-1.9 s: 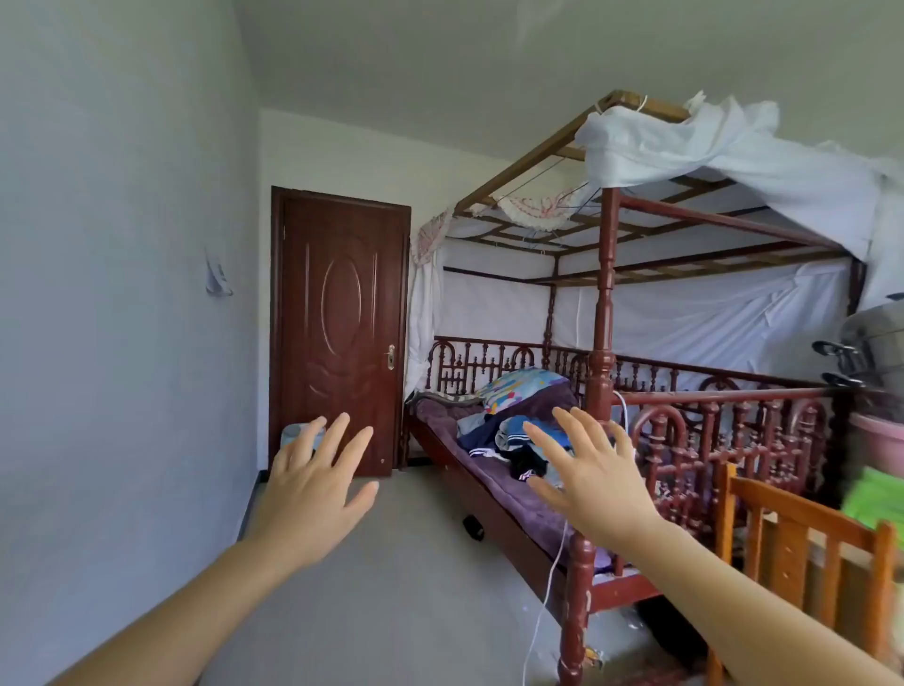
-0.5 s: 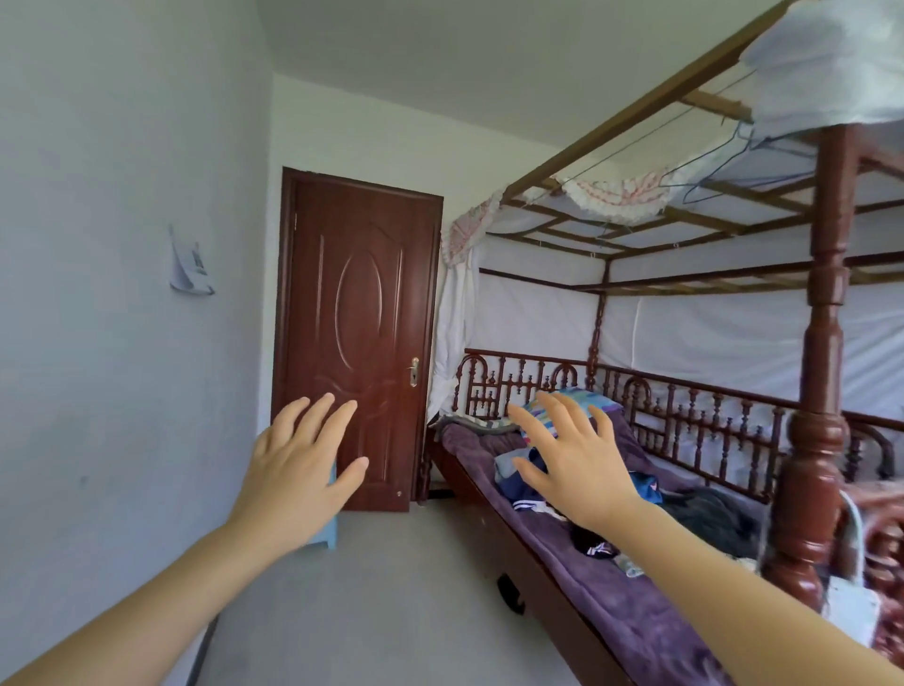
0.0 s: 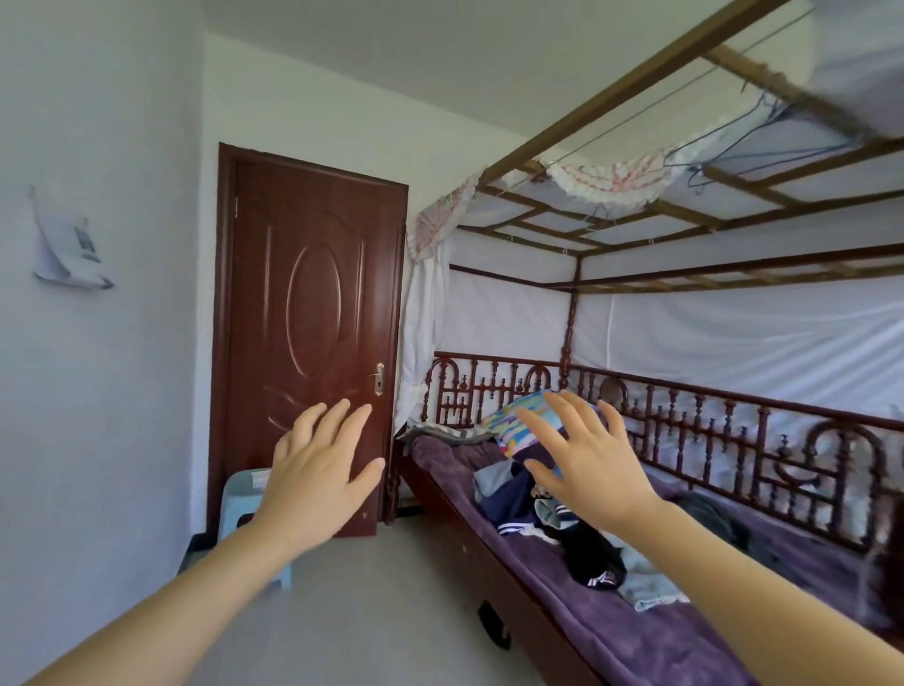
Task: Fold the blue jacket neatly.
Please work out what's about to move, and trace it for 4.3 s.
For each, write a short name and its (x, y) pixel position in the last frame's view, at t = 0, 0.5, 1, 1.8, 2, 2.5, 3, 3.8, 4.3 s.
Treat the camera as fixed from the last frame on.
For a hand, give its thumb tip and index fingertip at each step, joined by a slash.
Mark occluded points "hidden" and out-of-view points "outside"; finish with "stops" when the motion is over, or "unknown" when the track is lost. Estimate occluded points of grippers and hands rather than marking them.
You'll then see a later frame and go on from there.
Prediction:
left hand: (381, 460)/(368, 391) (345, 402)/(336, 371) (317, 382)/(313, 364) (365, 366)/(367, 357) (373, 366)/(373, 357) (420, 394)/(424, 386) (440, 411)/(444, 408) (488, 430)/(499, 429) (494, 461)/(502, 463)
right hand: (528, 457)/(524, 412) (438, 416)/(438, 391) (387, 396)/(386, 371) (410, 384)/(411, 368) (418, 383)/(421, 368) (450, 406)/(459, 394) (467, 423)/(478, 418) (480, 440)/(495, 438) (498, 470)/(514, 471)

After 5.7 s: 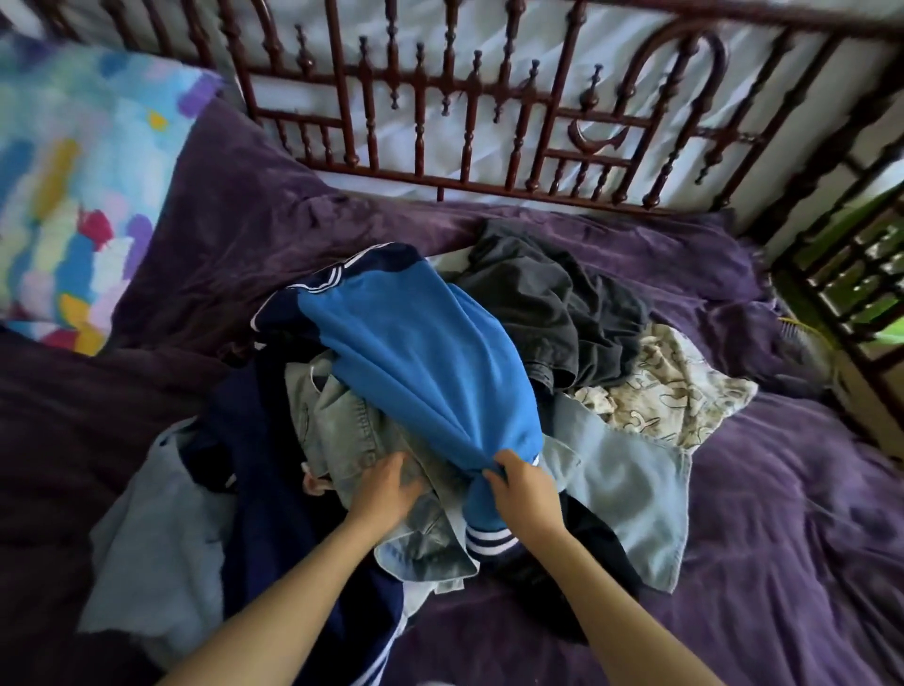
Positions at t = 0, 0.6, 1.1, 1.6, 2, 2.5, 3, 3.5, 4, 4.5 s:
blue zip jacket with navy sleeves: (417, 361) (608, 311) (434, 395) (474, 421) (554, 425) (490, 520) (536, 542) (667, 510) (673, 368) (485, 426)
left hand: (422, 476)/(413, 462) (402, 398)/(372, 325) (473, 492)/(462, 485) (318, 481)/(341, 395) (403, 475)/(420, 422) (517, 472)/(525, 464) (438, 485)/(477, 404) (530, 422)/(528, 407) unknown
right hand: (487, 460)/(495, 466) outside (485, 549)/(498, 491) (521, 409)/(514, 401) (697, 336)/(698, 364) (461, 619)/(507, 562) (741, 550)/(722, 572) unknown

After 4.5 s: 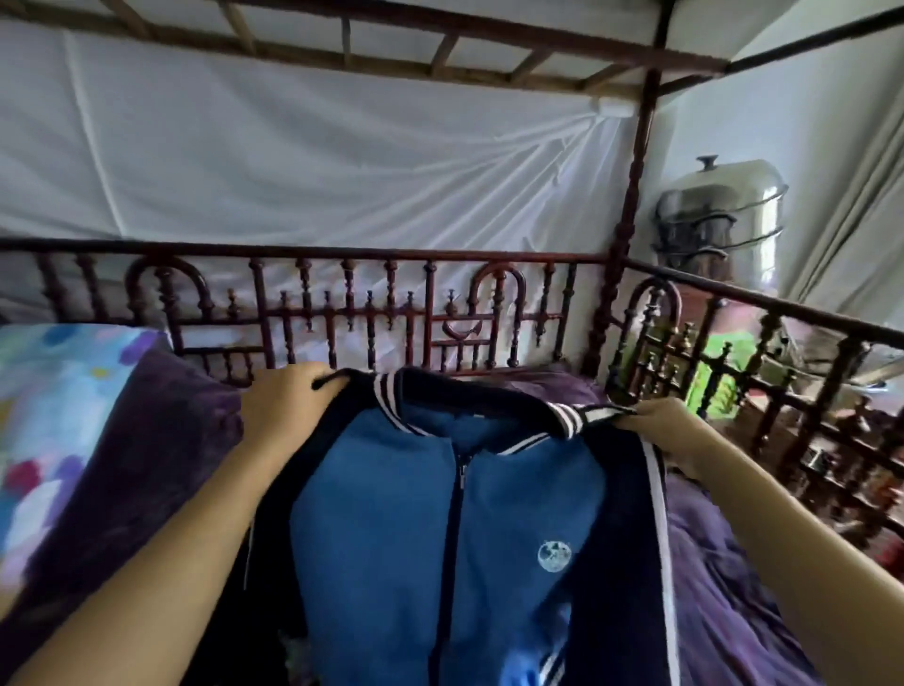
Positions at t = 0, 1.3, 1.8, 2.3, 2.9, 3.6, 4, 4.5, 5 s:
blue zip jacket with navy sleeves: (452, 537) (429, 600) (463, 594) (455, 592) (500, 635) outside outside (497, 683) (436, 609)
left hand: (345, 370)/(329, 389) (393, 685)/(378, 671) (413, 636)/(412, 618) (405, 644)/(403, 633) (409, 665)/(413, 671) outside outside outside outside/(243, 659)
right hand: (606, 422)/(611, 433) outside (678, 516)/(694, 500) (566, 641)/(572, 614) (695, 631)/(695, 632) outside outside outside/(433, 674) (300, 660)/(271, 606)

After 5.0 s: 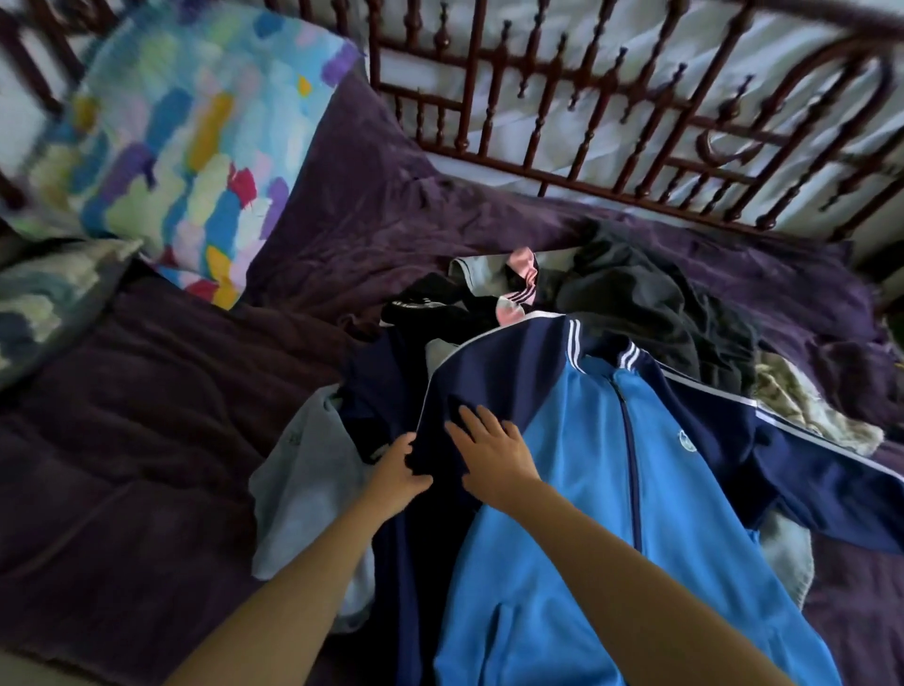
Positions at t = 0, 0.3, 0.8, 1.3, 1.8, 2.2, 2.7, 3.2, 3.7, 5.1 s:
blue zip jacket with navy sleeves: (614, 495) (613, 486) (627, 498) (635, 505) (618, 515) (600, 513) (587, 498) (568, 521) (648, 580) (616, 561)
left hand: (429, 477)/(411, 434) (440, 482)/(440, 459) (382, 307)/(395, 320) (491, 389)/(493, 380) (375, 417)/(387, 405) (171, 259)/(170, 255) (157, 384)/(160, 393) (264, 245)/(308, 240) (631, 414)/(624, 375) (513, 486)/(507, 484)
right hand: (467, 471)/(447, 409) (499, 472)/(483, 407) (540, 421)/(523, 409) (509, 434)/(525, 368) (541, 362)/(526, 358) (478, 359)/(490, 321) (476, 553)/(480, 467) (367, 510)/(416, 392) (822, 547)/(848, 550) (691, 664)/(695, 615)

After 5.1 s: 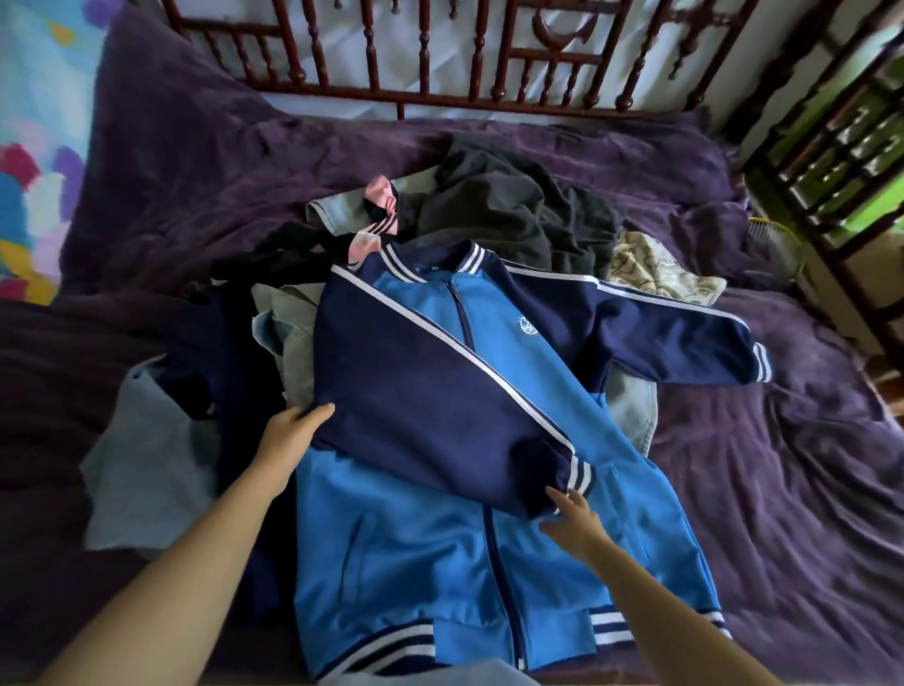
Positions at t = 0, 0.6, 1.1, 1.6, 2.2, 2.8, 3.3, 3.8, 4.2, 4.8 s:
blue zip jacket with navy sleeves: (473, 453) (475, 459) (477, 426) (477, 426) (519, 390) (457, 424) (459, 433) (456, 414) (450, 405) (459, 423)
left hand: (331, 405)/(333, 406) (284, 442)/(310, 448) (467, 449)/(449, 417) (550, 433)/(536, 396) (558, 368)/(538, 352) unknown
right hand: (539, 521)/(548, 480) (552, 526)/(552, 485) (646, 447)/(636, 444) (732, 393)/(725, 400) (772, 298)/(794, 289) (544, 459)/(527, 438) (591, 441)/(591, 443) (556, 342)/(553, 332) (532, 280)/(534, 255) (597, 280)/(592, 266)

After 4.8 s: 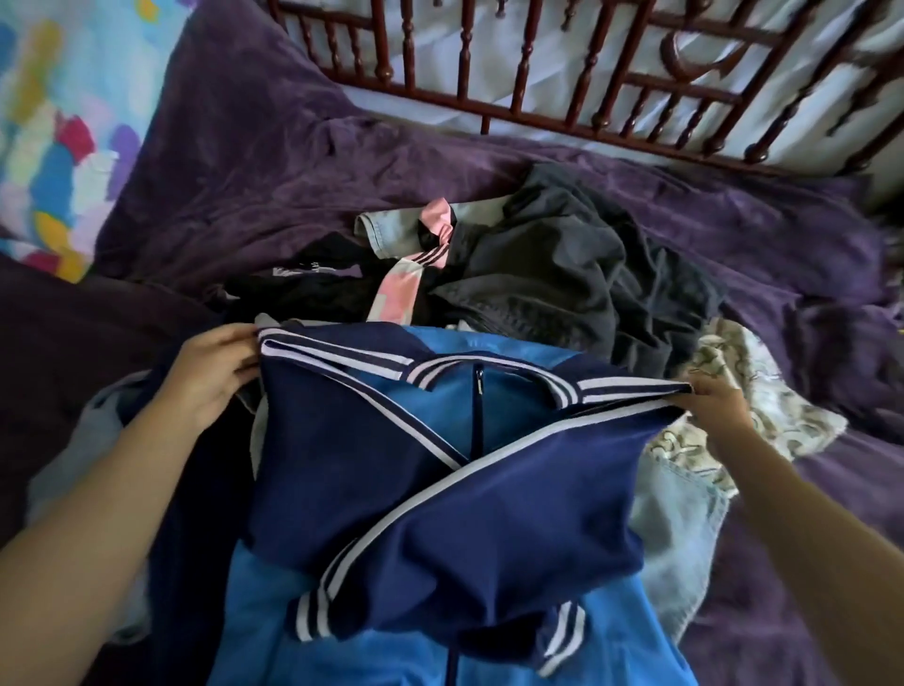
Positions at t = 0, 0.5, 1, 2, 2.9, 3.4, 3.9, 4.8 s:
blue zip jacket with navy sleeves: (452, 523) (454, 573) (449, 587) (452, 593) (445, 684) outside (449, 680) outside
left hand: (266, 341)/(279, 331) (215, 465)/(238, 479) (286, 538)/(252, 519) (333, 489)/(352, 408) outside outside/(259, 664) (219, 572)/(224, 563) outside
right hand: (667, 401)/(663, 387) (698, 514)/(706, 523) (629, 577)/(661, 569) (589, 505)/(566, 443) outside outside (752, 646)/(773, 625) outside

